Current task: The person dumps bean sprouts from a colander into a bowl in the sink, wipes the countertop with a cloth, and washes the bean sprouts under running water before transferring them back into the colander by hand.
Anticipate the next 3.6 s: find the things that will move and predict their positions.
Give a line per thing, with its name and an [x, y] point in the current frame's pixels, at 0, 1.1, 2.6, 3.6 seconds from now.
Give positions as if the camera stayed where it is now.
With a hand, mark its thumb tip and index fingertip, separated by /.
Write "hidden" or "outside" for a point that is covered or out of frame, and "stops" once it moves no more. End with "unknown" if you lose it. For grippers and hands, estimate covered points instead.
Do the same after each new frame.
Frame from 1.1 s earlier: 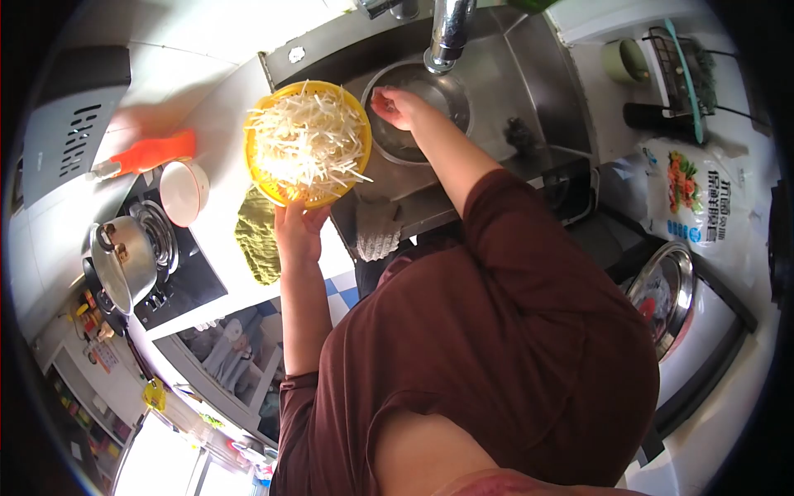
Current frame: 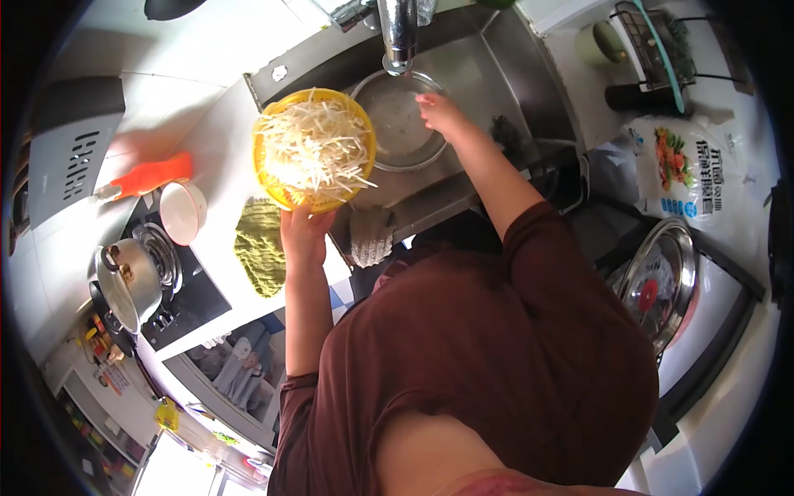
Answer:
yellow colander of bean sprouts: [314, 149] [292, 156] [314, 146] [293, 150]
left hand: [308, 204]/[297, 185] [289, 214]/[280, 195] [307, 196]/[298, 178] [289, 207]/[281, 188]
right hand: [419, 103]/[414, 96] [410, 96]/[409, 102] [333, 139]/[314, 116] [367, 129]/[366, 132]

